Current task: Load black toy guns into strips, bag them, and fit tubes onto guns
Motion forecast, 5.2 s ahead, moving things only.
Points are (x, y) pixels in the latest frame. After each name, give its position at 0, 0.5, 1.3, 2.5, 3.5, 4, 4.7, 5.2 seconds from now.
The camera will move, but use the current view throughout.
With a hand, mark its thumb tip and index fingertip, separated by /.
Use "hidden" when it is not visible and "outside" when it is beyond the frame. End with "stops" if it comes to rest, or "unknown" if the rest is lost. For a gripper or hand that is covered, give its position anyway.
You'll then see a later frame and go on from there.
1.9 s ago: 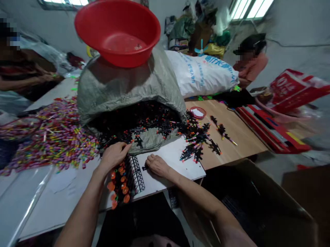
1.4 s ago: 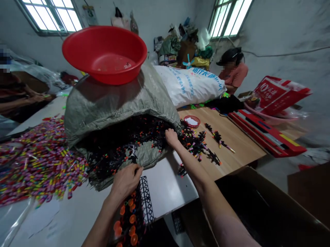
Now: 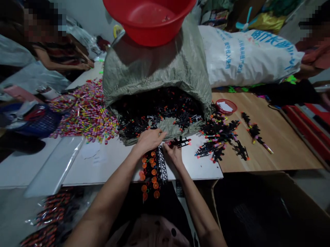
black strip loaded with orange-tipped toy guns: (153, 172) (149, 175) (147, 174) (154, 176) (149, 175) (146, 173) stops
black toy gun: (179, 143) (160, 149) hidden hidden hidden hidden hidden hidden
black toy gun: hidden hidden hidden hidden (176, 152) (169, 151) (174, 158) hidden
black toy gun: hidden hidden hidden hidden (194, 148) (183, 146) (185, 149) (185, 149)
left hand: (165, 132)/(160, 136) (161, 135)/(160, 136) (159, 140)/(162, 136) (173, 144)/(164, 135) (156, 136)/(152, 138) (157, 134)/(154, 135) (157, 136)/(158, 138) (160, 138)/(158, 132)
right hand: (162, 144)/(161, 146) (170, 145)/(166, 143) (216, 120)/(208, 119) (162, 155)/(157, 154) (172, 152)/(172, 147) (190, 150)/(189, 149) (160, 155)/(161, 156) (161, 156)/(158, 154)

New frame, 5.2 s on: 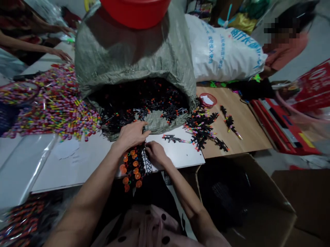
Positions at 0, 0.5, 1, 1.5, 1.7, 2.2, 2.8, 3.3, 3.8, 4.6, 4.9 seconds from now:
black strip loaded with orange-tipped toy guns: (135, 165) (135, 164) (134, 165) (134, 164) (133, 161) (136, 163) (134, 164) (133, 155) stops
black toy gun: (174, 139) (157, 134) hidden hidden hidden hidden hidden hidden hidden hidden hidden
black toy gun: hidden hidden hidden hidden (176, 132) (161, 144) hidden hidden hidden hidden hidden
black toy gun: hidden hidden hidden hidden hidden hidden hidden hidden (183, 128) (184, 141) (184, 146)
left hand: (148, 129)/(146, 123) (147, 126)/(145, 123) (147, 124)/(144, 125) (146, 123)/(144, 125) (146, 123)/(144, 124) (147, 124)/(147, 119) (153, 138)/(152, 133) unknown
right hand: (149, 147)/(147, 146) (154, 148)/(155, 146) (144, 149)/(144, 148) (201, 127)/(197, 127) (176, 139)/(172, 138) (163, 153)/(163, 146) (146, 152)/(144, 149) (205, 125)/(201, 123) (183, 136)/(177, 133) unknown

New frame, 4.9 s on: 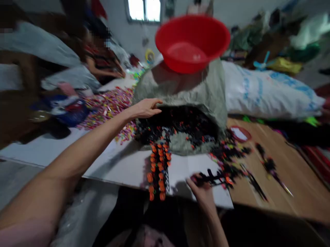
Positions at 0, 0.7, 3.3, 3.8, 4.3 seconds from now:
left hand: (161, 114)/(163, 107) (179, 167)/(178, 159) (180, 167)/(178, 159) (181, 166)/(177, 159) (175, 159)/(174, 154)
right hand: (186, 178)/(188, 182) (164, 176)/(162, 172) unknown

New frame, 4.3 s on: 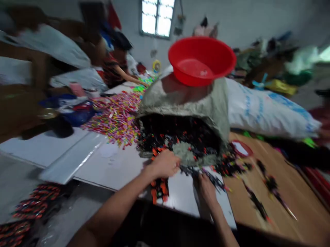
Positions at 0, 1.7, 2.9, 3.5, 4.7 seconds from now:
black strip loaded with orange-tipped toy guns: (160, 177) (160, 173) (168, 178) (165, 176) (162, 175)
black toy gun: hidden hidden (200, 190) (176, 181) hidden
black toy gun: hidden hidden (195, 179) (195, 179) (190, 174)
left hand: (178, 171)/(177, 166) (178, 176)/(177, 166) (178, 183)/(177, 182) (176, 180)/(174, 179) (177, 181)/(176, 176)
right hand: (198, 183)/(193, 181) (163, 187)/(161, 187) (200, 189)/(196, 189) (179, 192)/(179, 185) (198, 180)/(198, 180)

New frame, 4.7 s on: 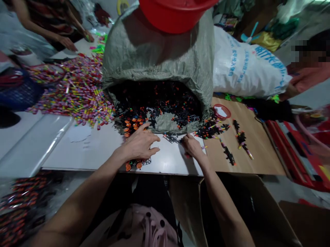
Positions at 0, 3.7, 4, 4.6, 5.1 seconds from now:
clear plastic bag: hidden hidden outside (96, 109) (108, 114)

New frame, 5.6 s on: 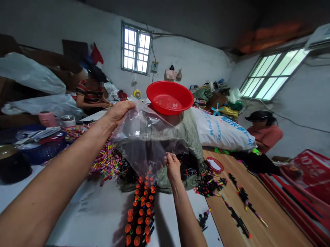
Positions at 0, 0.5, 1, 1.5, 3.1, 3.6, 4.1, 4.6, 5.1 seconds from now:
black strip loaded with orange-tipped toy guns: (141, 213) (141, 213) (141, 213) (141, 213) (143, 239) outside outside outside (157, 237)
clear plastic bag: (147, 137) (146, 180) (147, 167) (153, 158) (150, 215) (145, 222) outside outside (162, 241)
left hand: (134, 106)/(132, 107) (149, 159)/(142, 163) (143, 146)/(139, 150) (145, 158)/(142, 163) unknown
right hand: (168, 153)/(166, 155) (146, 164)/(152, 166) (161, 153)/(159, 148) (163, 151)/(162, 158) (157, 211)/(154, 215) unknown

